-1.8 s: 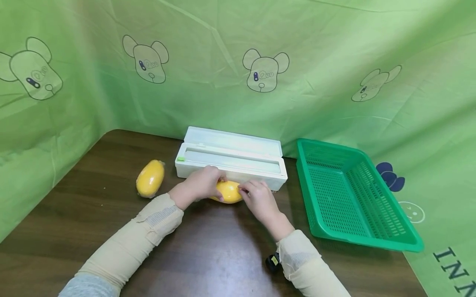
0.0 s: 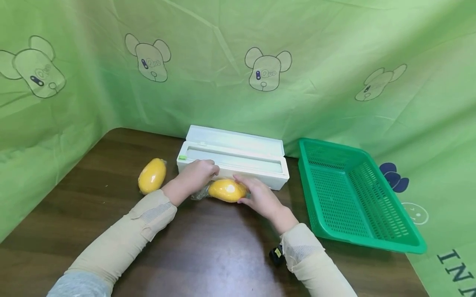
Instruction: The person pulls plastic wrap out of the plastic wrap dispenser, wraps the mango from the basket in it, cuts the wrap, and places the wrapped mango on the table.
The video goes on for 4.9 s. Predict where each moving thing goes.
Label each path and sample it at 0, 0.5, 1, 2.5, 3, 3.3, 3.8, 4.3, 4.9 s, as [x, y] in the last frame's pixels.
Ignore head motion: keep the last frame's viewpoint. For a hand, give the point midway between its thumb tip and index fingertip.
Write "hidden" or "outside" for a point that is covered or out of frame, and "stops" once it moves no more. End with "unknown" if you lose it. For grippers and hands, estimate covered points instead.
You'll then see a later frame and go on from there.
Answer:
yellow mango in plastic wrap: [228, 191] [228, 190] [229, 190] [241, 182] [237, 176] [236, 177] [233, 180] [236, 177] [241, 180]
left hand: [219, 177] [217, 182] [227, 192] [237, 185] [236, 165] [225, 157] [219, 164] [227, 157] [227, 164]
right hand: [241, 190] [242, 194] [245, 195] [266, 172] [258, 166] [259, 162] [258, 169] [259, 157] [268, 159]

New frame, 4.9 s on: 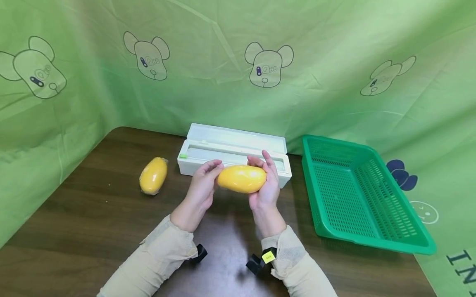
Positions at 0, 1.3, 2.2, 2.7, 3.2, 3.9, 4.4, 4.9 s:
yellow mango in plastic wrap: [242, 179] [237, 184] [235, 183] [229, 182] [229, 186] [236, 182] [235, 182] [232, 186]
left hand: [227, 163] [239, 170] [235, 170] [232, 169] [231, 172] [228, 170] [228, 170] [233, 173]
right hand: [269, 157] [259, 166] [259, 162] [248, 175] [247, 180] [255, 176] stops

